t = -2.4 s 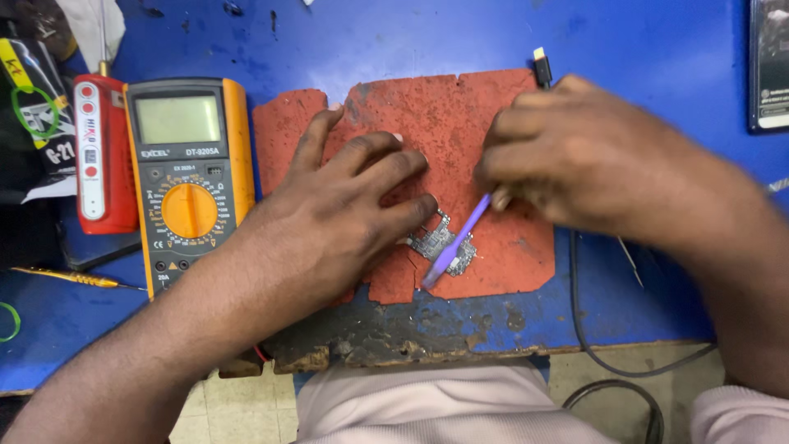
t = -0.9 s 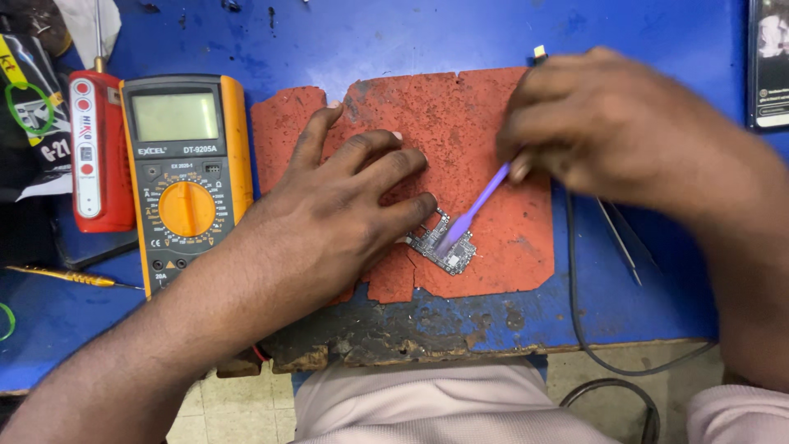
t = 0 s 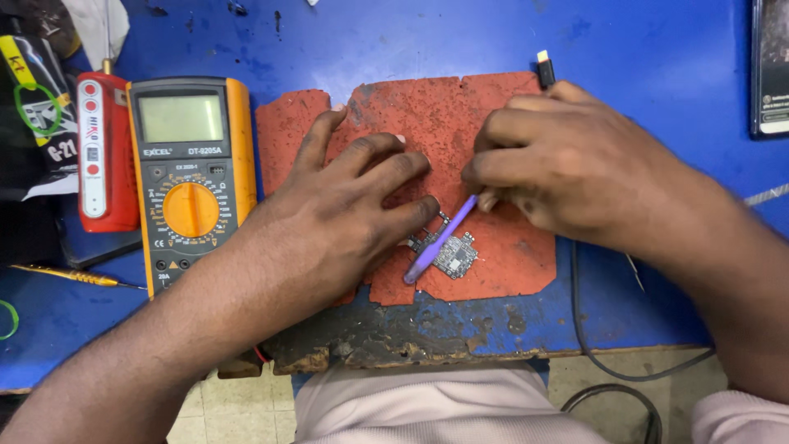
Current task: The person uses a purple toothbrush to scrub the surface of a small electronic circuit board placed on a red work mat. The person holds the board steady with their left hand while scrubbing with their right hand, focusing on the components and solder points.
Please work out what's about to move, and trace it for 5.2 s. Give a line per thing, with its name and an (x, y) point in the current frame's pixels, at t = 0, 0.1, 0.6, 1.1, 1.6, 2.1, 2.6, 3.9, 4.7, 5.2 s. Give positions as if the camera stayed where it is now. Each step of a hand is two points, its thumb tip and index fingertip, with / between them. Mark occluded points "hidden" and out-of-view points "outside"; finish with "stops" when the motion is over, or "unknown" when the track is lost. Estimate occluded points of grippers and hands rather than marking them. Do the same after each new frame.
purple toothbrush: (472, 201) (493, 179) (494, 176) (490, 187) (505, 165) (496, 188) (504, 187) (497, 171) (489, 170) (497, 155)
small circuit board: (439, 245) (437, 244) (438, 245) (437, 243) (437, 244) (436, 244) (437, 245) (448, 226) stops
left hand: (395, 234)/(426, 206) (391, 230)/(424, 205) (387, 232)/(422, 207) (388, 232)/(424, 208) (385, 234)/(421, 210) (385, 231)/(424, 205) (391, 231)/(422, 206) (408, 260)/(466, 167) (382, 243)/(459, 159) (394, 238)/(449, 192)
right hand: (515, 190)/(498, 183) (524, 188)/(497, 170) (523, 172)/(495, 161) (525, 194)/(498, 173) (524, 173)/(503, 152) (518, 204)/(493, 178) (522, 187)/(487, 170) (527, 175)/(524, 150) (528, 168)/(497, 161) (512, 160)/(500, 145)

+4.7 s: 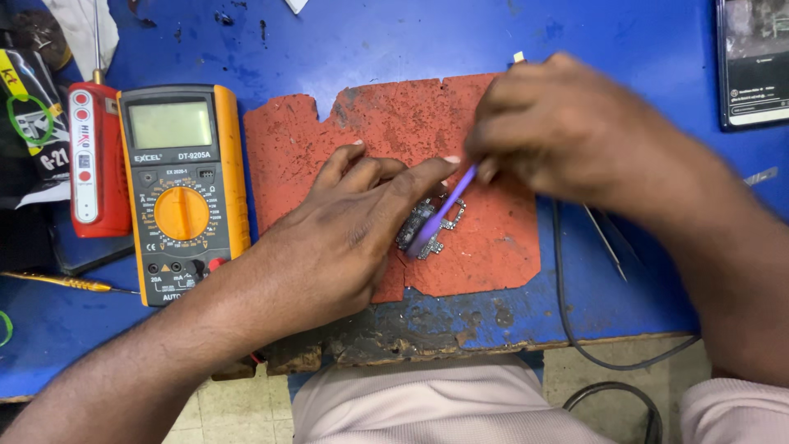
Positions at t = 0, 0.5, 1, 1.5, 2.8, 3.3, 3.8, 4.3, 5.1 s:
purple toothbrush: (473, 170) (481, 155) (468, 181) (482, 148) (483, 142) (458, 185) (496, 139) (465, 187) (491, 163)
left hand: (370, 244)/(442, 159) (382, 239)/(434, 192) (385, 232)/(425, 191) (394, 215)/(424, 184) (397, 215)/(425, 182) (395, 227)/(427, 178) (399, 218)/(427, 177) (398, 226)/(427, 180) (394, 221)/(427, 184)
right hand: (511, 167)/(480, 161) (495, 160)/(483, 145) (529, 179)/(492, 162) (495, 143)/(478, 134) (492, 141)/(487, 127) (517, 174)/(479, 163) (506, 142)/(496, 123) (503, 171)/(478, 163) (535, 150)/(511, 143)

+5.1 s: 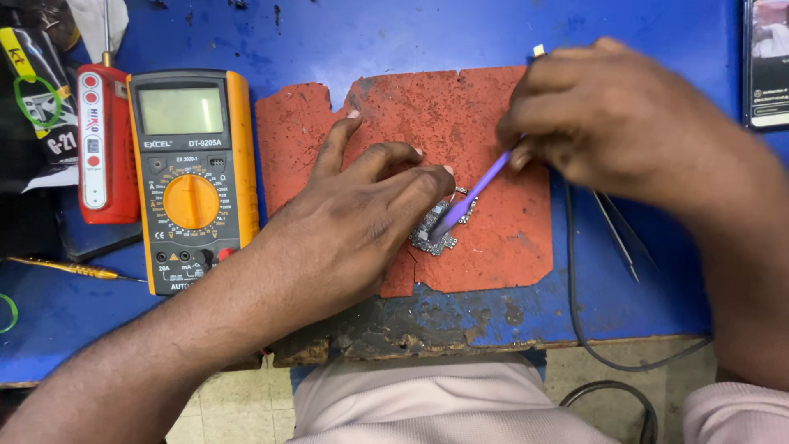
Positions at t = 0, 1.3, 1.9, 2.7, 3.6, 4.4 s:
purple toothbrush: (504, 159) (497, 165) (503, 159) (489, 175) (474, 179) (480, 175)
right hand: (550, 147)/(526, 140) (538, 152)/(518, 139) (521, 146)/(504, 135) (521, 162)/(505, 151) (521, 174)/(489, 157) (526, 180)/(488, 168)

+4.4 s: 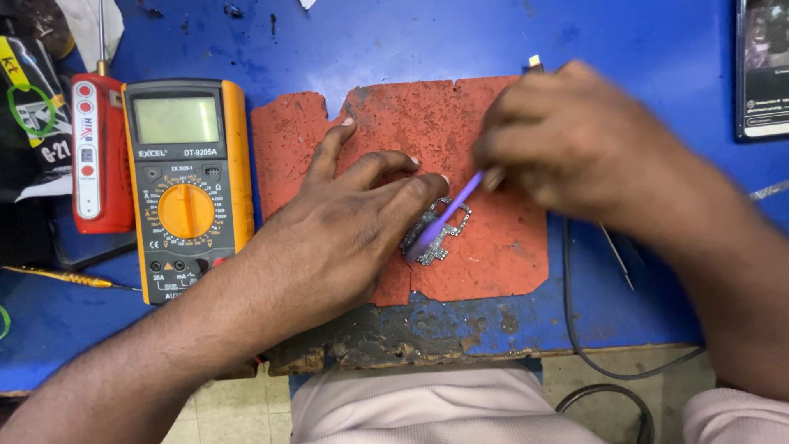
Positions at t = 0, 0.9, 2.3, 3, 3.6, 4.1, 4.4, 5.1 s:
purple toothbrush: (478, 176) (467, 189) (487, 171) (503, 143) (503, 148) (480, 180) (494, 160) (487, 171)
right hand: (524, 181)/(486, 169) (521, 176)/(491, 169) (514, 174)/(488, 163) (523, 150)/(515, 142) (509, 165)/(491, 146) (536, 176)/(502, 165) (532, 166)/(504, 149) (541, 175)/(505, 159)

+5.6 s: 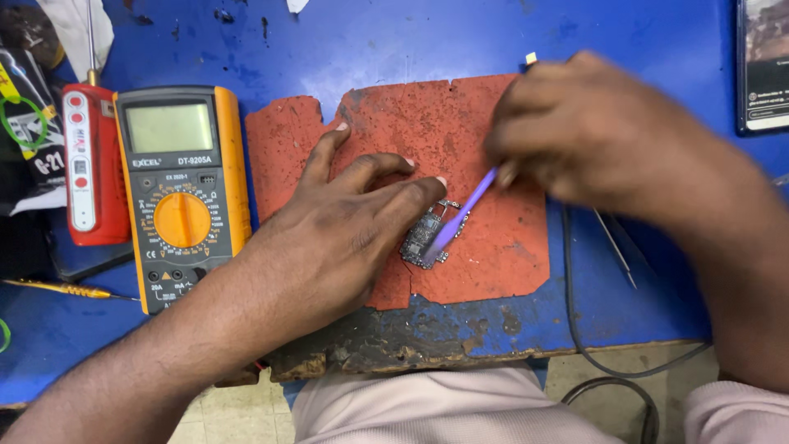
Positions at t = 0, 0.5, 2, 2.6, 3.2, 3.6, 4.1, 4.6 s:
purple toothbrush: (492, 174) (495, 160) (476, 169) (467, 181) (468, 180) (469, 194) (508, 148) (476, 190)
left hand: (390, 224)/(435, 176) (394, 227)/(434, 179) (392, 229)/(447, 159) (391, 230)/(448, 153) (392, 232)/(449, 157) (390, 231)/(447, 159) (391, 230)/(441, 167) (390, 231)/(438, 169)
right hand: (521, 191)/(487, 167) (532, 163)/(503, 148) (521, 169)/(485, 155) (519, 174)/(487, 158) (525, 173)/(491, 157) (505, 187)/(485, 174) (519, 155)/(515, 133) (507, 177)/(482, 163)

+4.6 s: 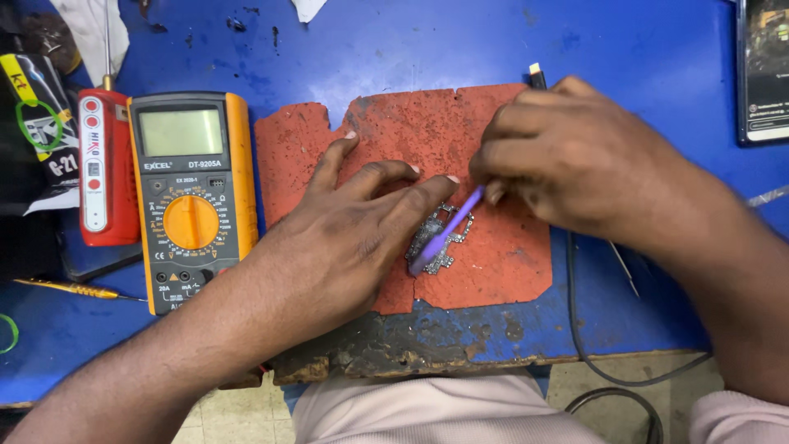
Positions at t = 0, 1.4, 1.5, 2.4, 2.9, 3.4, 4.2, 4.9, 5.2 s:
purple toothbrush: (478, 192) (339, 296) (360, 244) (354, 198) (339, 187) (328, 188) (344, 209) (356, 216) (353, 218)
left hand: (392, 232)/(441, 171) (383, 299)/(403, 277) (356, 248)/(399, 225) (358, 231)/(384, 216) (355, 228)/(378, 215) (361, 228)/(388, 214) (347, 248)/(367, 230) (350, 250)/(375, 233) (356, 252)/(373, 238)
right hand: (509, 179)/(484, 166) (492, 183)/(486, 154) (492, 129)/(504, 97) (482, 179)/(473, 164) (477, 182)/(467, 170) (476, 183)/(467, 167) stops

